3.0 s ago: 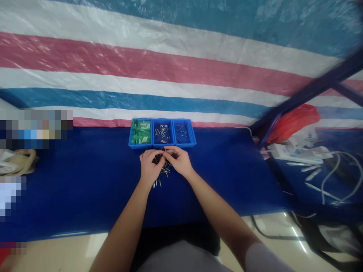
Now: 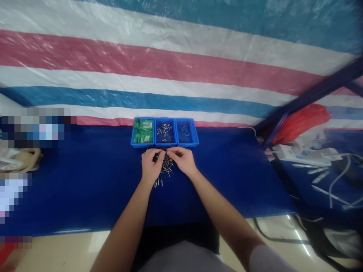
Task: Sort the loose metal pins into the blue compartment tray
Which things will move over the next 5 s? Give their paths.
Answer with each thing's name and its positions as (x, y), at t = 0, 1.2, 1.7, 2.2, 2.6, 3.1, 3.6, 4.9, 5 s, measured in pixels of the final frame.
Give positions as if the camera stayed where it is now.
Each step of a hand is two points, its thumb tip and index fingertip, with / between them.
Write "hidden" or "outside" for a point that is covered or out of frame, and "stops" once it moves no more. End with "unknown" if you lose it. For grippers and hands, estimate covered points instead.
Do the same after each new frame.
thin metal pin: (166, 151) (185, 137) hidden hidden hidden hidden hidden hidden hidden
thin metal pin: hidden hidden hidden hidden (171, 152) (167, 153) (166, 152) stops
right hand: (167, 152)/(167, 151) (187, 139)/(186, 136) (174, 154)/(168, 153) (180, 156)/(172, 154) (178, 157)/(171, 154) (172, 157)/(169, 156) (169, 154)/(168, 154) stops

